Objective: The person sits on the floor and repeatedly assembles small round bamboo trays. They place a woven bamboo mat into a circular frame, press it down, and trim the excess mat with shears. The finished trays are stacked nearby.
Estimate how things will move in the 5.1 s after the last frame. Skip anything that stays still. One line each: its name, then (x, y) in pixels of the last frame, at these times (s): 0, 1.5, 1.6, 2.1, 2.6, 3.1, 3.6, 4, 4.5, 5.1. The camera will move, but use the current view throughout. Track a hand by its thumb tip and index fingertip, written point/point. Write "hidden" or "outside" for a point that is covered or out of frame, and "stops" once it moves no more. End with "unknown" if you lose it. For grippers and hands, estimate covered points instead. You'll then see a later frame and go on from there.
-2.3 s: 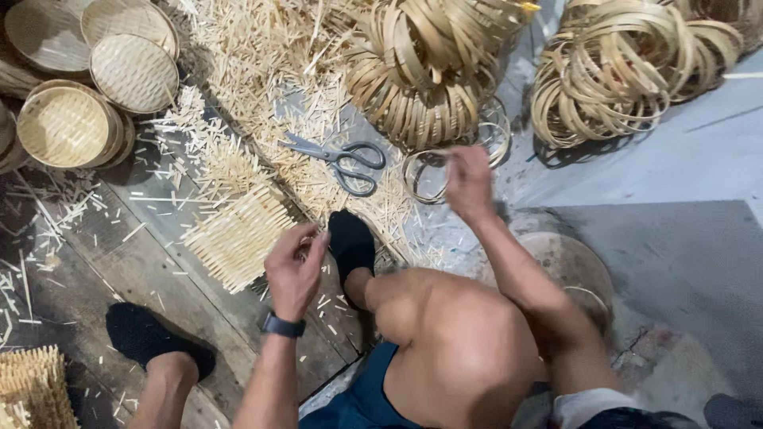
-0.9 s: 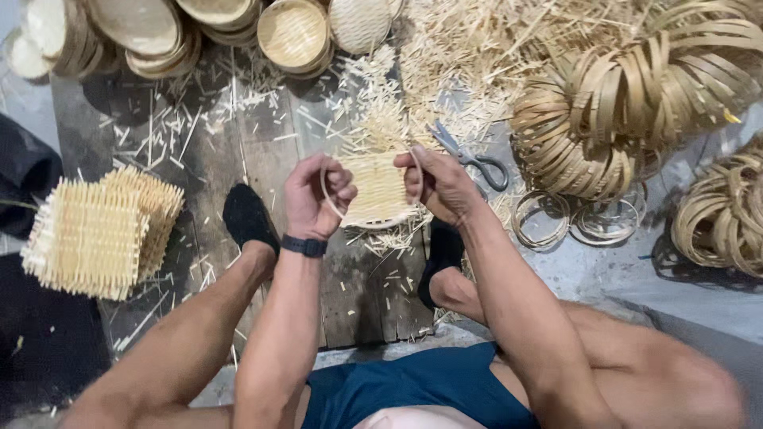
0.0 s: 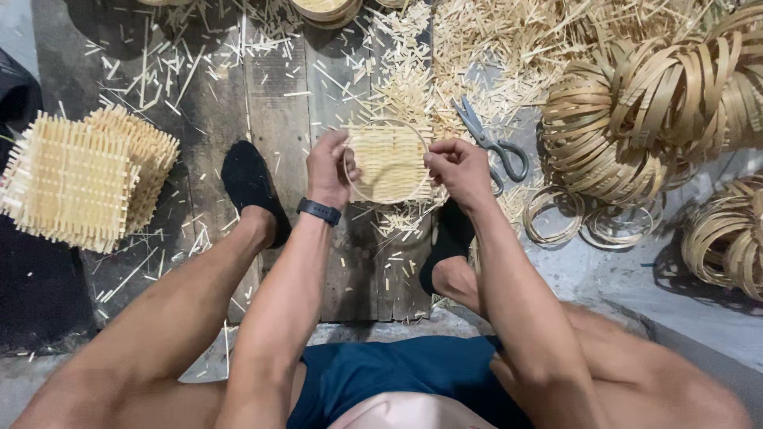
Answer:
thin bamboo ring: (386, 161) (389, 170) (387, 174) (390, 171) (394, 168) (392, 171) (392, 172) (387, 166) (386, 173) (402, 175)
woven bamboo mat: (387, 162) (387, 162) (387, 162) (387, 162) (387, 162) (387, 162) (387, 162) (387, 162) (387, 162) (409, 175)
left hand: (345, 135)/(341, 145) (362, 152)/(358, 149) (377, 143)/(376, 137) (383, 134)/(383, 131) (384, 133)/(385, 129) (385, 135)/(386, 133) (385, 133)/(381, 127) (358, 148)/(355, 151) (366, 150)/(347, 130) (393, 207)/(394, 193)
right hand: (426, 156)/(429, 152) (420, 167)/(426, 163) (418, 169)/(422, 163) (418, 169)/(424, 161) (379, 202)/(376, 209) (417, 156)/(423, 159) (413, 134)/(423, 129) (377, 121)/(388, 129) (423, 96)/(419, 101) (499, 192)/(511, 175)

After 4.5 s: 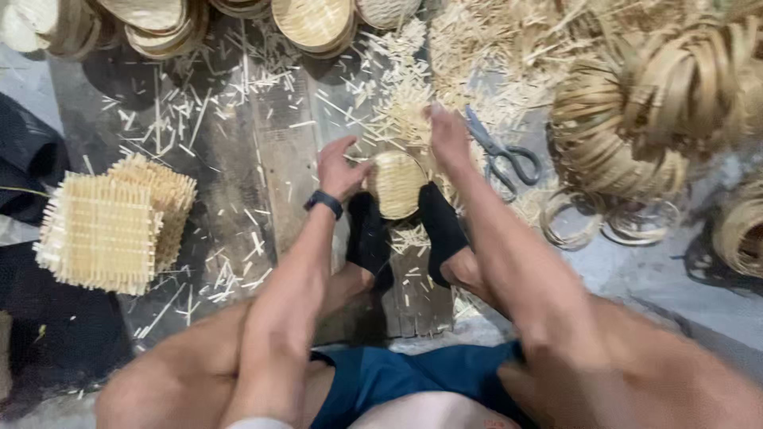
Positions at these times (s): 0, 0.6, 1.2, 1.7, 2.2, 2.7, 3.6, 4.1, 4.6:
grey-handled metal shears: (496, 153) (513, 151) (500, 166) (468, 166) (476, 167) stops
thin bamboo ring: (396, 184) (411, 186) (410, 174) (413, 172) (414, 176) (412, 171) (411, 176) stops
woven bamboo mat: (396, 184) (416, 188) (415, 172) (418, 169) (419, 173) (418, 168) (417, 174) stops
round wooden mold with block handle: hidden (411, 188) (411, 173) (415, 172) (419, 173) (418, 169) (418, 176) stops
left hand: (374, 163)/(353, 145) (405, 220)/(404, 207) (424, 191)/(416, 142) (429, 187)/(401, 156) (421, 190)/(406, 151) (431, 187)/(415, 152) (435, 193)/(420, 155) (424, 199)/(411, 160) (418, 204)/(425, 165)
right hand: (425, 106)/(421, 111) (515, 192)/(526, 173) (501, 200)/(512, 187) (479, 181)/(499, 171) (496, 176)/(508, 165) stops

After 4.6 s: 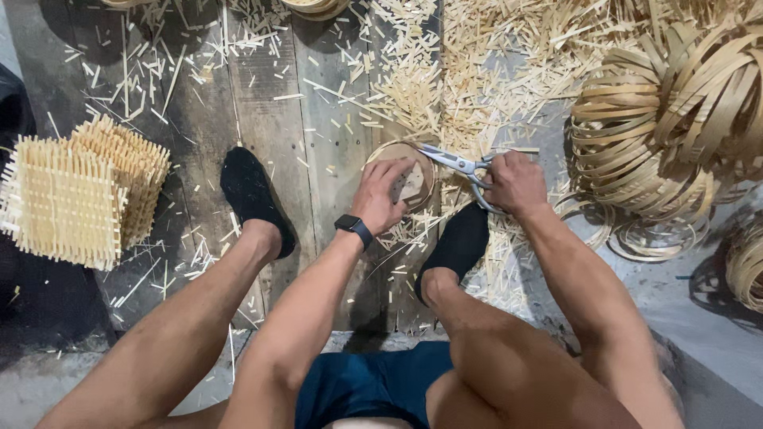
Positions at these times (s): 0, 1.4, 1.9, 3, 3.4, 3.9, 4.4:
grey-handled metal shears: (466, 167) (471, 162) (464, 177) (510, 143) stops
thin bamboo ring: (398, 176) (400, 178) (402, 179) (413, 191) (409, 180) stops
woven bamboo mat: (399, 176) (402, 178) (403, 179) (412, 193) (408, 182) (407, 179) hidden
round wooden mold with block handle: (404, 179) (404, 180) (404, 180) (407, 193) (407, 180) (409, 182) (421, 183)
left hand: (399, 203)/(410, 162) (408, 207)/(415, 163) (414, 206)/(411, 156) (403, 156)/(403, 154) (384, 197)/(389, 195) (380, 187)/(378, 176) (394, 152)/(397, 156)
right hand: (485, 177)/(498, 167) (481, 182)/(499, 171) (484, 194)/(499, 182) (436, 176)/(440, 177) (435, 192)/(437, 194) (431, 183)/(437, 184) (415, 193)/(424, 182)

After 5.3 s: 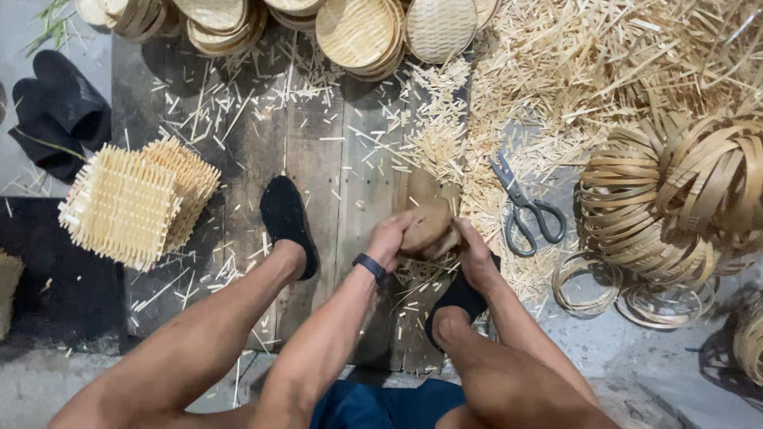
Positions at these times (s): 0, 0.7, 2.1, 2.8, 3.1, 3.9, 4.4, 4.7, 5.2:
woven bamboo mat: (122, 206) (128, 204) (425, 224) (428, 226) (426, 224) (443, 215) stops
thin bamboo ring: hidden hidden hidden hidden hidden (588, 286) (592, 312) (578, 298) (566, 291)
left hand: (410, 213)/(417, 214) (183, 221)/(151, 212) (417, 274)/(422, 252) (393, 231)/(376, 218) (409, 254)/(407, 254) (410, 257)/(413, 258) (438, 290)/(436, 292) (470, 309)/(466, 305) (472, 305)/(466, 295)
right hand: (464, 223)/(443, 221) (447, 247)/(444, 249) (449, 232)/(451, 222) (449, 230)/(455, 222) (447, 230)/(455, 221) (615, 309)/(614, 315) (626, 319)/(635, 316) (610, 305)/(621, 302) (590, 297)/(598, 297)

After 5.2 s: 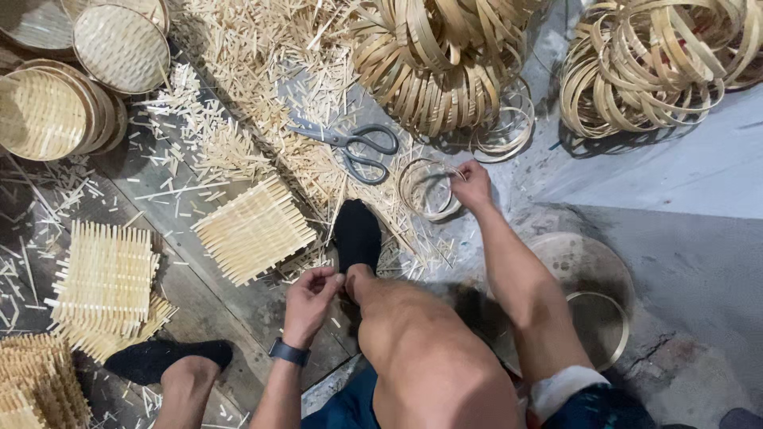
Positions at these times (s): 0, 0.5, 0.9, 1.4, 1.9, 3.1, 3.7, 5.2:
thin bamboo ring: (430, 188) (428, 227) (428, 217) (435, 236) (427, 230) (328, 249) (294, 292) (220, 234)
thin bamboo ring: hidden (426, 215) (428, 221) (434, 233) hidden (459, 168) stops
left hand: (340, 275)/(336, 269) (395, 206)/(406, 207) (383, 200)/(392, 199) (414, 208)/(416, 219) (413, 186)/(415, 198) (277, 184)/(296, 186) (138, 233)/(212, 276) (160, 208)/(170, 225)
right hand: (451, 177)/(457, 171) (425, 199)/(428, 185) (457, 188)/(461, 188) (461, 204)/(461, 204) (460, 210)/(458, 204) (300, 197)/(301, 187) (213, 273)/(210, 258) (228, 175)/(240, 194)

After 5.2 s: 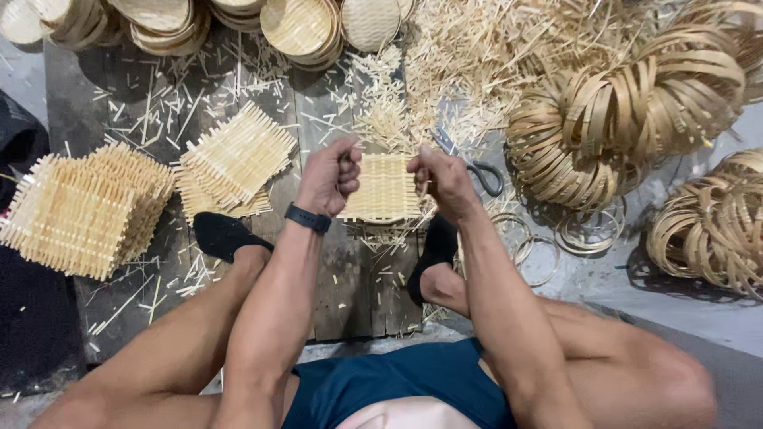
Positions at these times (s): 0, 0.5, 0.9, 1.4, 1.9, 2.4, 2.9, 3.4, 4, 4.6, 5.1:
round wooden mold with block handle: hidden hidden hidden hidden hidden hidden hidden hidden hidden (395, 167) (387, 182)
woven bamboo mat: (381, 187) (381, 187) (381, 187) (381, 187) (381, 187) (381, 187) (381, 187) (381, 187) (381, 187) (411, 166) (399, 164)
thin bamboo ring: (385, 186) (377, 191) (377, 186) (379, 187) (380, 188) (385, 184) (381, 185) (383, 190) (383, 189) (398, 171) (386, 183)
left hand: (354, 139)/(351, 156) (347, 182)/(343, 176) (348, 184)/(341, 177) (348, 186)/(344, 178) (380, 158)/(379, 153) (377, 151)/(377, 154) (379, 154)/(373, 161) (378, 157)/(374, 160) (357, 177)/(353, 186) (382, 195)/(382, 192) (404, 196)/(376, 160)
right hand: (421, 150)/(413, 168) (404, 185)/(409, 180) (407, 183)/(412, 178) (408, 181)/(412, 176) (407, 183)/(410, 180) (376, 215)/(373, 229) (405, 187)/(406, 193) (405, 154)/(410, 158) (364, 159)/(378, 164) (499, 189)/(506, 182) (474, 199)/(482, 184)

